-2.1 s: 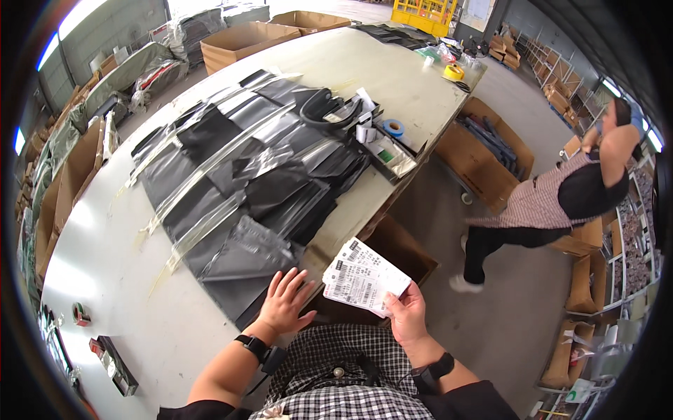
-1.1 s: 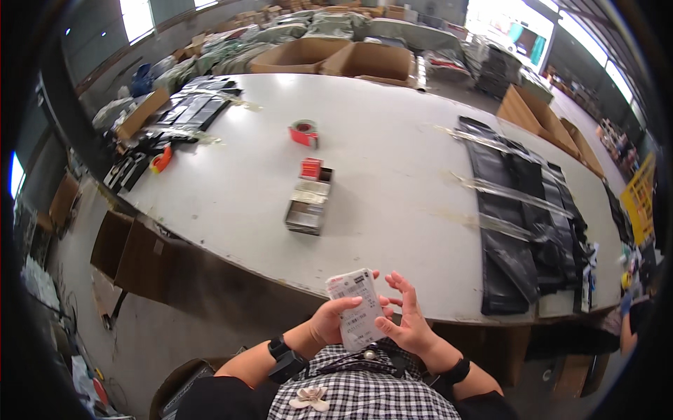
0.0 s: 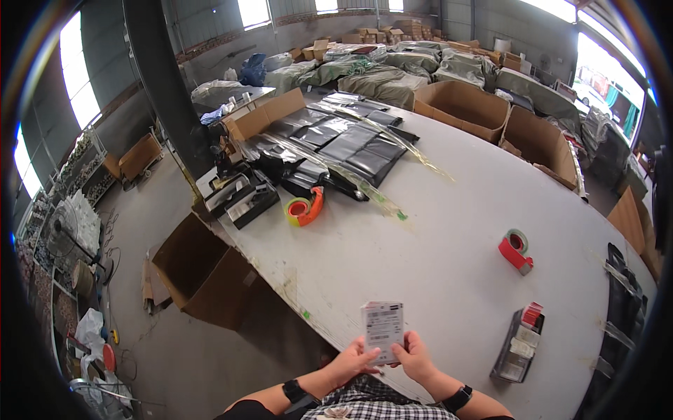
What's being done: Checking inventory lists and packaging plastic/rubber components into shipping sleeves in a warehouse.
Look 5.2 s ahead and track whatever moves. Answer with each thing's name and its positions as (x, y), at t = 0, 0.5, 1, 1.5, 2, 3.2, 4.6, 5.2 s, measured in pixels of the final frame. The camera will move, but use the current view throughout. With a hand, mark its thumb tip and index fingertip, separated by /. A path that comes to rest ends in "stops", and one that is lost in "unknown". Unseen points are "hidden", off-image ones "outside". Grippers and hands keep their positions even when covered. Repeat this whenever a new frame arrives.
stack of white shipping labels: (383, 332) (316, 273) (293, 262) (274, 242) (250, 246) (256, 239) (259, 232) hidden
shallow box with black device and papers: (253, 206) (253, 206) (253, 206) (256, 206) (272, 197) (267, 212) (269, 209) hidden
left hand: (377, 349)/(378, 343) (308, 290)/(314, 290) (284, 278)/(290, 277) (240, 235)/(242, 225) (263, 226)/(266, 221) (249, 217)/(266, 192) (247, 243)/(250, 236) (281, 252)/(287, 246)
right hand: (390, 346)/(392, 342) (319, 292)/(328, 291) (297, 279)/(301, 279) (275, 255)/(279, 257) (262, 245)/(267, 249) (262, 243)/(266, 248) (283, 309)/(285, 312) (323, 418)/outside

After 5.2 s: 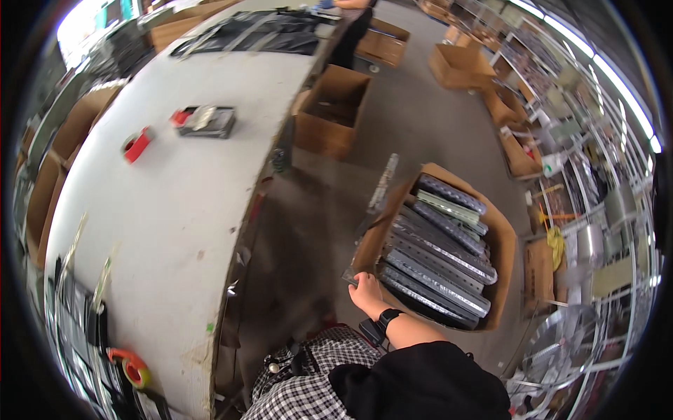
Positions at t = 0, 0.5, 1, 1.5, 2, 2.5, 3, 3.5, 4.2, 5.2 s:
cart with cardboard box of rolled mats: (436, 248) (443, 239) (440, 237) (444, 243) (437, 248) (437, 248) (444, 251) (443, 249) (449, 243) (311, 246)
left hand: (210, 412)/(200, 408) (324, 248)/(326, 244) (375, 217)/(374, 219) (311, 277)/(313, 272) (285, 321)/(280, 313) (300, 326)/(293, 315) (333, 368)/(323, 365) (367, 392)/(355, 392) (373, 390)/(366, 386) outside
right hand: (350, 284)/(357, 277) (360, 200)/(373, 209) (362, 212)/(367, 221) (337, 217)/(345, 223) (384, 276)/(383, 279) (434, 349)/(433, 346) (451, 334)/(449, 324) (445, 336)/(443, 323) (463, 331)/(458, 327) (242, 392)/(237, 398)

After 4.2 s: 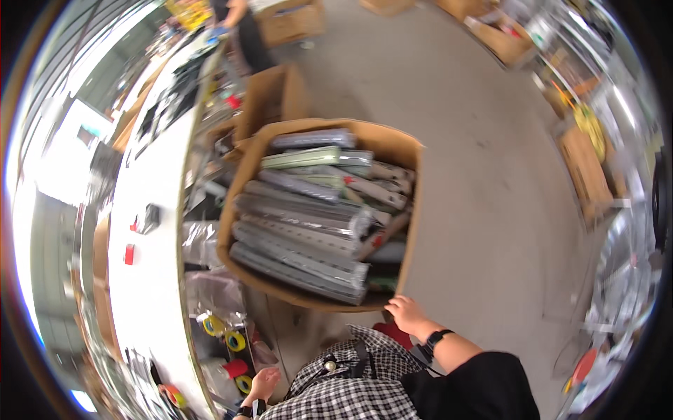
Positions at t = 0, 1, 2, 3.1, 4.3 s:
single white shipping label: hidden (180, 411) (190, 414) outside outside
cart with cardboard box of rolled mats: (321, 213) (142, 321) stops
left hand: (274, 375)/(275, 371) (196, 414)/(186, 413) (202, 417)/(198, 418) outside outside
right hand: (391, 314)/(384, 308) (179, 363)/(178, 367) (197, 402)/(196, 404) outside (201, 409)/(203, 414)

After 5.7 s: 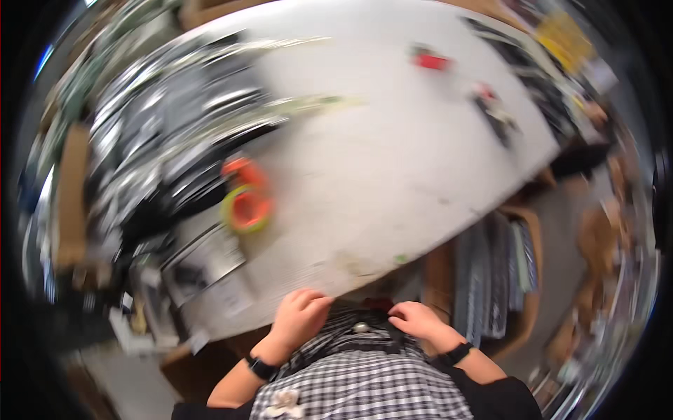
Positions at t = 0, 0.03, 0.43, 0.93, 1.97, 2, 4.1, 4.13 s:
rolled purple-gray dotted mat: (528, 247) (528, 247) (528, 247) (528, 247) (527, 263) (525, 261) (428, 155) (430, 155)
left hand: (326, 309)/(331, 301) (333, 308)/(338, 299) (432, 258)/(448, 239) (467, 248)/(473, 227) (501, 186)/(505, 171) (501, 187)/(505, 171) (204, 179)/(198, 170) (195, 187)/(190, 177)
right hand: (392, 319)/(394, 313) (398, 319)/(400, 314) (465, 323)/(468, 321) (494, 309)/(501, 307) (519, 281)/(528, 282) (517, 281)/(527, 283) (450, 194)/(460, 165) (448, 192)/(458, 165)

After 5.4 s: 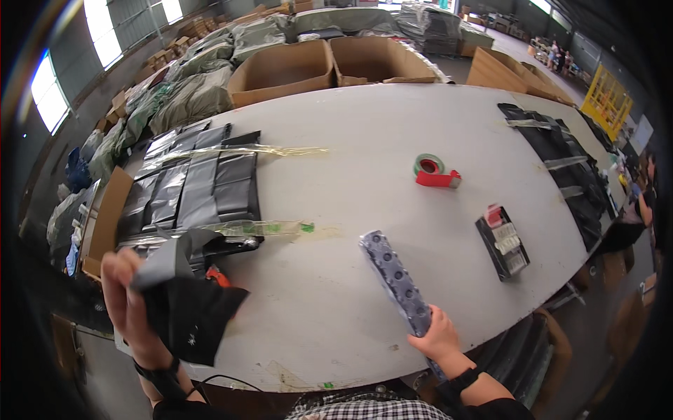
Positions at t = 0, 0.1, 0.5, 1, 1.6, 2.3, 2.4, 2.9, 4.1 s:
rolled purple-gray dotted mat: (403, 294) (396, 295) (460, 320) (441, 339) (424, 375) (420, 375) (418, 376) (420, 350) (385, 328)
long gray plastic shipping sleeve: (179, 283) (247, 318) (412, 278) (408, 242) (401, 234) (408, 241) (412, 246) (421, 229) (355, 224)
left hand: (134, 278)/(134, 283) (250, 363)/(236, 362) (438, 393)/(443, 390) (324, 334)/(322, 334) (363, 305)/(365, 297) (376, 324)/(371, 319) (382, 324)/(379, 323) (381, 321)/(375, 320) (390, 338)/(358, 319)
right hand: (410, 336)/(432, 307) (406, 334)/(426, 305) (456, 357)/(468, 331) (454, 395)/(465, 363) (446, 411)/(456, 383) (438, 417)/(451, 385) outside/(450, 387) (422, 401)/(452, 366) (499, 266)/(500, 265)

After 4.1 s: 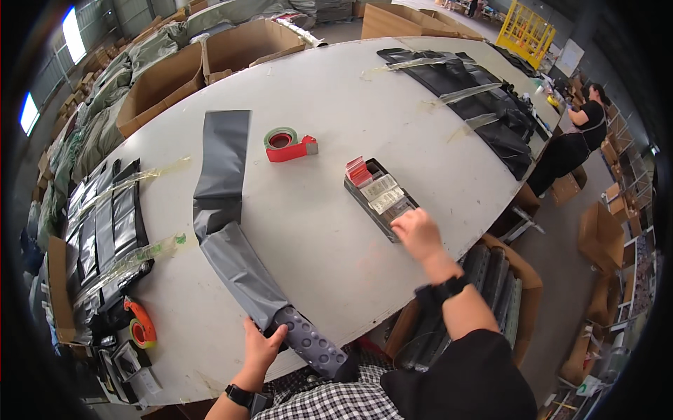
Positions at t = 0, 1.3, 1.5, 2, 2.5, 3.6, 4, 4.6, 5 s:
long gray plastic shipping sleeve: (221, 220) (222, 224) (221, 225) (222, 231) (222, 235) (230, 245) (228, 242) (216, 258) (219, 262)
small white packet: hidden (402, 218) (404, 222) (330, 305) hidden hidden hidden hidden hidden
left hand: (286, 328)/(255, 313) (260, 321)/(260, 313) (259, 322)/(259, 314) (262, 317)/(259, 314) (265, 316)/(262, 317) (283, 352)/(274, 353) (290, 360)/(282, 360) (270, 369)/(272, 365) (267, 374)/(268, 371)
right hand: (395, 229)/(396, 227) (410, 219)/(411, 218) (408, 223)/(410, 220) (350, 310)/(347, 305) (286, 320)/(282, 310) (283, 331)/(286, 330) (270, 324)/(272, 321) (297, 371)/(297, 368) (266, 371)/(268, 367)

